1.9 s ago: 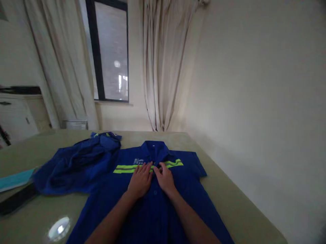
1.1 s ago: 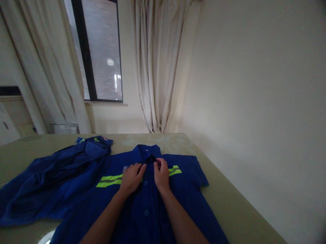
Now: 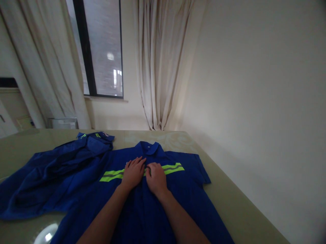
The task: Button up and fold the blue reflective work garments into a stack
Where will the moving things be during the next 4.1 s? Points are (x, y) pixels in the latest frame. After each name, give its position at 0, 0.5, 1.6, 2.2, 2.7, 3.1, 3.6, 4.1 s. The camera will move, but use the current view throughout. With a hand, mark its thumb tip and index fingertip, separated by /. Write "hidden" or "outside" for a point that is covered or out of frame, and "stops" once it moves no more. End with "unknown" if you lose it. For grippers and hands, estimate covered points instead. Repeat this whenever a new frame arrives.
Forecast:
blue work shirt with wide reflective stripes: (145, 195) (144, 191) (145, 185) (150, 198) (153, 202) (152, 200) (153, 199) (146, 194)
left hand: (142, 165)/(146, 159) (143, 165)/(146, 160) (147, 158)/(148, 152) (79, 179)/(78, 179) (125, 169)/(127, 165) (122, 181)/(119, 172) (124, 159)/(124, 160) (110, 157)/(108, 159)
right hand: (147, 170)/(144, 169) (154, 141)/(158, 143) (164, 180)/(164, 166) (173, 182)/(172, 168) (173, 181)/(172, 168) (173, 181)/(172, 168) (173, 181)/(172, 168) (169, 179)/(169, 167)

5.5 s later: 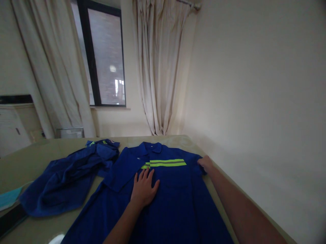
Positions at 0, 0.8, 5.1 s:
left hand: (158, 180)/(153, 170) (154, 173)/(152, 166) unknown
right hand: (196, 157)/(197, 154) (168, 167)/(167, 158) (143, 198)/(143, 186)

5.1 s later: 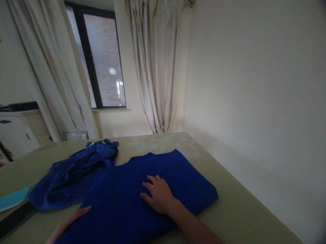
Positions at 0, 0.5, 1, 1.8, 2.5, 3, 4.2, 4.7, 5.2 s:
blue work shirt with wide reflective stripes: (145, 190) (177, 181) (171, 183) (178, 183) (166, 186) (157, 183) (158, 180) (182, 153) (189, 149)
blue work shirt with thin reflective stripes: (74, 175) (74, 175) (74, 175) (74, 175) (74, 175) (74, 175) (74, 175) (74, 175) (90, 177)

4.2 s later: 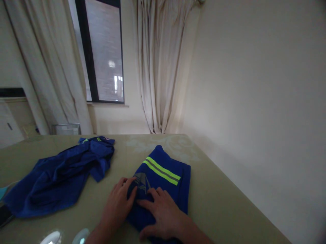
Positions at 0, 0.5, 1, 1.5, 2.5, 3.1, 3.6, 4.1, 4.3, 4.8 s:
blue work shirt with wide reflective stripes: (160, 186) (184, 157) (190, 153) (193, 154) stops
blue work shirt with thin reflective stripes: (64, 174) (64, 175) (83, 180) (104, 190) (140, 210) (128, 199) (127, 185) (122, 174) (127, 173) (132, 208)
left hand: (135, 185)/(137, 179) (104, 178)/(102, 172) (152, 219)/(152, 222) (115, 183)/(113, 177) (109, 181)/(110, 183) (99, 220)/(107, 205) (96, 190)/(101, 183) (89, 225)/(98, 216) (90, 209)/(93, 201) (46, 205)/(64, 212)
right hand: (141, 235)/(138, 199) (187, 168)/(183, 165) (186, 165)/(184, 159) (154, 193)/(155, 174) (175, 162)/(168, 162) (172, 183)/(172, 184) (159, 196)/(156, 185) (153, 171)/(152, 167) (151, 182)/(153, 180) (171, 156)/(169, 154)

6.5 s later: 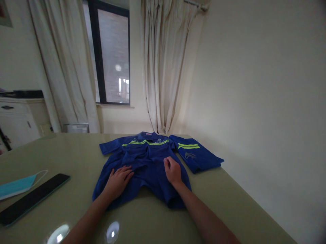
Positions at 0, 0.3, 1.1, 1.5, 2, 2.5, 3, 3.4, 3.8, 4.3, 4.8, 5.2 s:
left hand: (132, 173)/(134, 170) (131, 177)/(135, 180) (149, 216)/(154, 191) (147, 205)/(153, 208) (148, 214)/(155, 207) (149, 211)/(155, 210) (146, 208)/(153, 206) (145, 202)/(151, 204) (148, 198)/(153, 197) (146, 198)/(151, 198) stops
right hand: (165, 159)/(163, 163) (166, 183)/(172, 179) (173, 178)/(171, 167) (155, 199)/(153, 196) (156, 188)/(158, 187) (154, 196)/(156, 193) (155, 191)/(157, 188) (155, 188)/(157, 190) (164, 181)/(161, 181) (154, 192)/(154, 191) (157, 191)/(155, 188) (154, 191)/(156, 189)

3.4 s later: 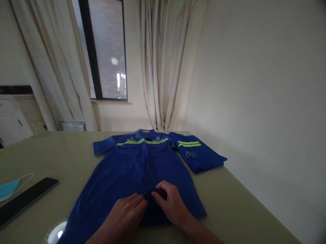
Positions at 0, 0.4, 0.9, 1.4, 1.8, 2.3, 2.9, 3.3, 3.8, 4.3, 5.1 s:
left hand: (141, 208)/(148, 209) (145, 204)/(150, 203) (142, 205)/(148, 204) (143, 206)/(149, 205) (143, 208)/(149, 205) (143, 208)/(149, 205) (142, 210)/(149, 205) (143, 208)/(149, 205) (145, 216)/(152, 211) (146, 215)/(153, 207) (145, 215)/(150, 210)
right hand: (152, 193)/(155, 194) (163, 185)/(159, 184) (152, 197)/(151, 196) (155, 196)/(152, 192) (151, 196)/(153, 193) (154, 188)/(154, 193) (153, 192)/(154, 195) (153, 190)/(156, 194) (151, 196)/(152, 200) (150, 197)/(155, 204) (150, 198)/(150, 202)

